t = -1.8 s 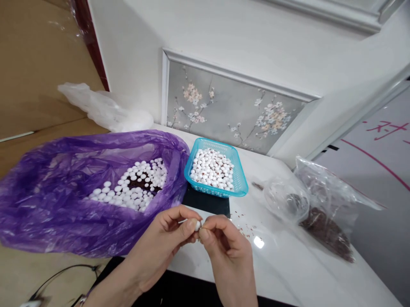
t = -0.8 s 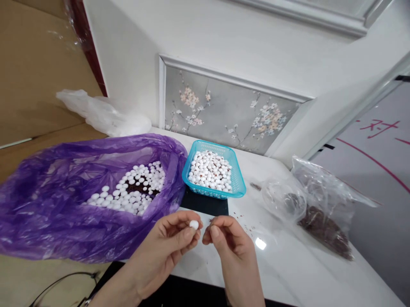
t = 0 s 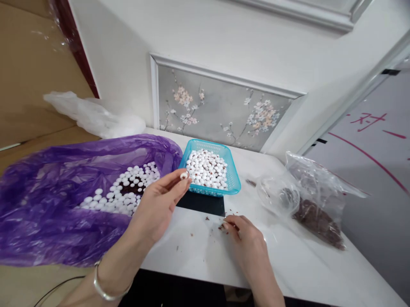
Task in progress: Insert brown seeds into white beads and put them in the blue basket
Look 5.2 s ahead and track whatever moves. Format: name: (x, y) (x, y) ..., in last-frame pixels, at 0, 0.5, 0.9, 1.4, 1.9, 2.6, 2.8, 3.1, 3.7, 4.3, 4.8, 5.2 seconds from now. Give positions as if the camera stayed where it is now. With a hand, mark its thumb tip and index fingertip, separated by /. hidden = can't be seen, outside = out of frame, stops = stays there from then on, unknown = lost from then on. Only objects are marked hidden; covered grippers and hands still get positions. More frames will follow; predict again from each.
small brown-tipped pick: (224, 220) (227, 219) (213, 226) (197, 233) (194, 231) (190, 231) (190, 230) (200, 222) (226, 219) (223, 222) stops
left hand: (190, 181)/(188, 172) (162, 158)/(166, 149) (131, 202)/(140, 201) (155, 202)/(159, 207) (188, 222)/(188, 228) (189, 234)/(184, 233) (188, 235)/(182, 234) (187, 225)/(187, 226) (190, 229)/(187, 225) unknown
right hand: (231, 224)/(224, 226) (232, 220)/(229, 225) (217, 223)/(215, 230) (201, 231)/(198, 238) (197, 229)/(196, 238) (192, 234)/(191, 244) (191, 232)/(190, 241) (201, 227)/(201, 222) (231, 224)/(227, 222) (225, 228)/(218, 231) (218, 229)/(216, 234) (225, 225)/(225, 226)

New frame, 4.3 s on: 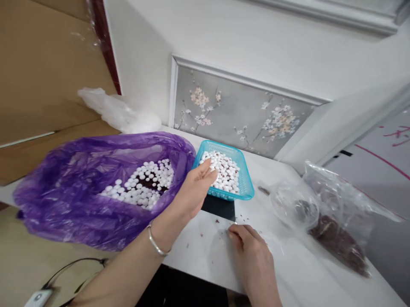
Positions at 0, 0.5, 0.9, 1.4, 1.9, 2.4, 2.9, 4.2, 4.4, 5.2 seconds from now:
white bead: hidden hidden hidden (157, 181) (198, 219) (202, 223) (203, 225) (198, 222) (199, 220) (228, 162)
small brown-tipped pick: (233, 224) (234, 225) (234, 226) (235, 226) (213, 236) (206, 228) hidden (235, 222) (224, 216) hidden
right hand: (235, 231)/(227, 233) (227, 231)/(225, 235) (236, 228)/(235, 229) (237, 231)/(235, 231) (215, 238)/(215, 242) (208, 229)/(206, 234) (206, 229)/(205, 235) (238, 228)/(236, 222) (227, 222)/(224, 215) (260, 228)/(254, 228)

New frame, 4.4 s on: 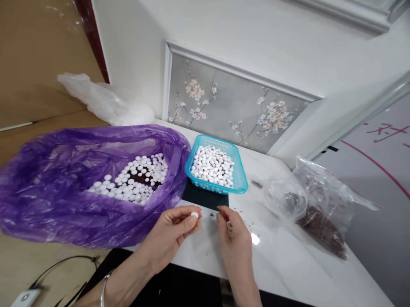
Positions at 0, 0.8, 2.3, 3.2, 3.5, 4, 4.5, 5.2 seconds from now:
white bead: (194, 215) (224, 157) hidden hidden hidden hidden hidden hidden
white bead: hidden hidden (183, 209) (190, 219) (190, 220) (190, 219) (188, 215) (198, 208)
small brown-tipped pick: (218, 210) hidden (214, 228) hidden hidden hidden hidden (213, 223)
left hand: (199, 218)/(198, 212) (231, 165)/(224, 152) (184, 208)/(187, 203) (191, 219)/(190, 217) (192, 221)/(189, 217) (193, 222)/(189, 218) (191, 218)/(188, 215) (202, 212)/(200, 204)
right hand: (222, 216)/(218, 209) (254, 221)/(248, 221) (219, 231)/(215, 230) (199, 222)/(194, 231) (199, 223)/(194, 232) (197, 221)/(192, 228) (193, 216)/(191, 221) (216, 229)/(210, 229)

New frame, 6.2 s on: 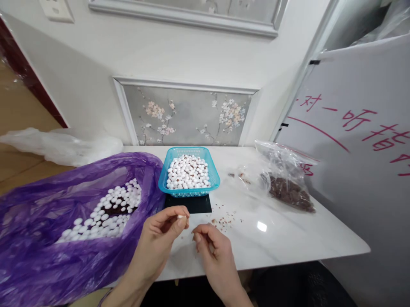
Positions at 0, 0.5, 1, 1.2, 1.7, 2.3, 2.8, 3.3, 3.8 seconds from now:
white bead: (181, 217) (198, 230) (196, 231) (198, 196) hidden hidden hidden hidden hidden
small brown-tipped pick: (193, 233) hidden hidden hidden hidden hidden hidden (272, 206) (272, 206)
crumpled clear plastic bag: (254, 178) (254, 178) (254, 178) (254, 178) (254, 178) (254, 178) (342, 243) (198, 301) (203, 282)
left hand: (188, 220)/(187, 216) (199, 234)/(204, 223) (189, 251)/(184, 215) (190, 274)/(185, 231) (166, 283)/(176, 264) (192, 273)/(179, 234) outside outside outside/(199, 295)
right hand: (198, 236)/(192, 240) (200, 229)/(201, 229) (195, 233)/(197, 226) (195, 200)/(197, 192) (222, 199)/(220, 192) (258, 199)/(256, 189) outside/(373, 271) outside (236, 231)/(240, 212)

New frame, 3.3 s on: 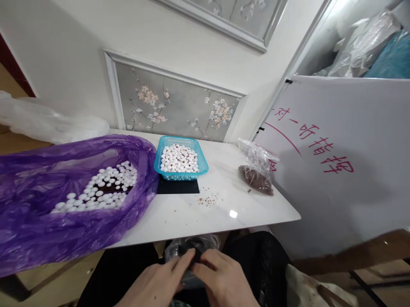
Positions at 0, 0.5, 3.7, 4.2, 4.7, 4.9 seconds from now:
small brown-tipped pick: (249, 190) (249, 190) (249, 190) (245, 188) (226, 197) (213, 203)
crumpled clear plastic bag: (191, 254) (191, 248) hidden hidden hidden (199, 243)
left hand: (180, 286)/(201, 260) (168, 268)/(188, 255) unknown
right hand: (200, 271)/(190, 271) (219, 208)/(223, 195) (251, 191)/(248, 192) (246, 189)/(247, 193) (229, 200)/(229, 196) (216, 208)/(217, 207)

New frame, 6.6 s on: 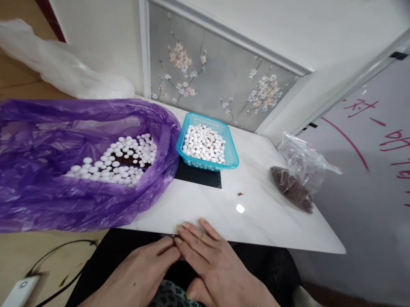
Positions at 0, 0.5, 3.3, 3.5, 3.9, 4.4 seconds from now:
small brown-tipped pick: (240, 194) (240, 194) (240, 194) (238, 190) (240, 200) (234, 204)
right hand: (187, 291)/(175, 244) (187, 264)/(181, 225) (268, 161)/(267, 155) (249, 189)/(242, 186) (248, 194)/(243, 194) (247, 208)/(242, 194)

